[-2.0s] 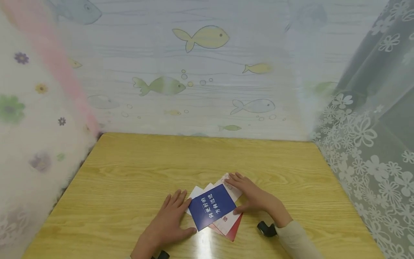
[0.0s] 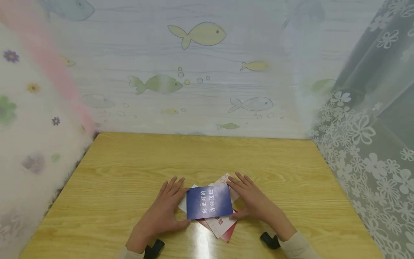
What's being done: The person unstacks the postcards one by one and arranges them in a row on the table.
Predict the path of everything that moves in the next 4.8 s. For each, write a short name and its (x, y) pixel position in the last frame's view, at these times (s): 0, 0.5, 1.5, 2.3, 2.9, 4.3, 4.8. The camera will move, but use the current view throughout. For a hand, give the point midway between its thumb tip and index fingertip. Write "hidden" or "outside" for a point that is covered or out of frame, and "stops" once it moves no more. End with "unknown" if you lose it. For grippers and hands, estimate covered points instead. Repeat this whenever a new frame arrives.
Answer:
blue postcard with white text: (210, 202) (210, 201) (212, 184) (211, 167) (211, 152) stops
left hand: (188, 204) (187, 203) (190, 185) (192, 167) (193, 152) (194, 149) (194, 149)
right hand: (227, 200) (228, 199) (229, 185) (228, 168) (226, 153) unknown

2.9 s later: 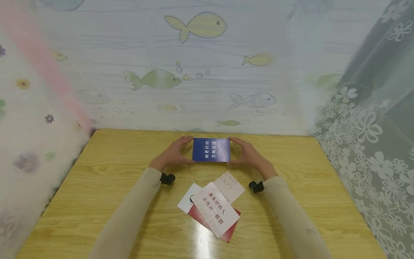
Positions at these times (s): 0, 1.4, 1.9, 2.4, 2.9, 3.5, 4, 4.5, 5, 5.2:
pale postcard with two lines of red text: (215, 209) (215, 209) (215, 209) (215, 209) (215, 209) (215, 209) (212, 229) (210, 228) (208, 223) (208, 222)
left hand: (192, 150) (194, 147) (193, 146) (194, 145) (192, 144) (196, 180) (202, 198) (201, 199) (196, 200) (196, 199)

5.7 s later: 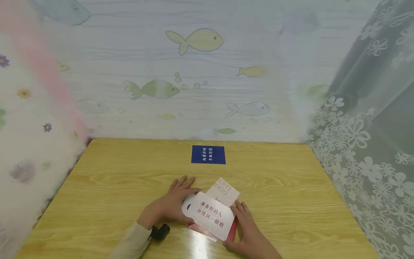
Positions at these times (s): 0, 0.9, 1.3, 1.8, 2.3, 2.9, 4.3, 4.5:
pale postcard with two lines of red text: (211, 214) (210, 215) (210, 213) (212, 214) (217, 212) (226, 186) (241, 155) (242, 155)
left hand: (196, 205) (190, 207) (190, 208) (192, 210) (196, 207) (206, 184) (225, 154) (225, 154)
right hand: (224, 223) (227, 222) (229, 220) (232, 220) (238, 217) (243, 189) (254, 156) (254, 156)

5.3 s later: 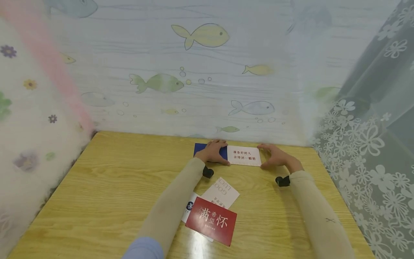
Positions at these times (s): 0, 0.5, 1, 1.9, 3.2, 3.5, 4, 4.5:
red postcard with white text: (212, 220) (212, 220) (212, 220) (209, 221) (212, 213) (218, 208) (232, 199) (255, 186)
left hand: (227, 154) (227, 153) (221, 152) (193, 215) (192, 208) (197, 205) (211, 195) (234, 183)
right hand: (257, 157) (257, 157) (255, 158) (221, 228) (229, 221) (235, 215) (250, 205) (269, 190)

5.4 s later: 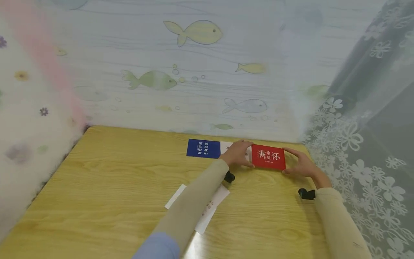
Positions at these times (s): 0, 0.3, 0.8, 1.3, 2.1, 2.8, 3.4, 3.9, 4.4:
pink Good Luck postcard: (214, 201) (214, 201) (214, 201) (214, 201) (214, 201) (214, 201) (214, 201) (197, 205) (192, 217)
left hand: (252, 155) (255, 152) (255, 152) (254, 153) (253, 155) (254, 153) (231, 159) (195, 202) (181, 215)
right hand: (280, 160) (281, 157) (281, 155) (280, 155) (279, 156) (279, 156) (263, 159) (219, 192) (220, 209)

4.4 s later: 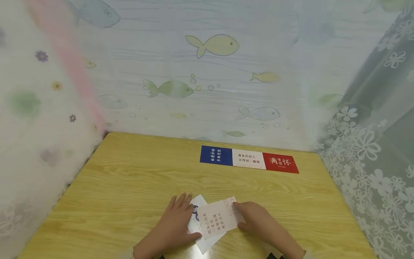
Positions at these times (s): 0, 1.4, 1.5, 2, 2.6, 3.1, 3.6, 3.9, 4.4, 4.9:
pink Good Luck postcard: (217, 218) (218, 226) (218, 227) (218, 226) (217, 225) (217, 225) (216, 219) (213, 214) (206, 203) (198, 193)
left hand: (196, 220) (197, 231) (197, 230) (196, 229) (196, 226) (196, 224) (194, 220) (190, 215) (183, 204) (177, 193)
right hand: (234, 216) (231, 221) (231, 221) (234, 222) (234, 222) (232, 224) (232, 218) (230, 213) (224, 203) (216, 193)

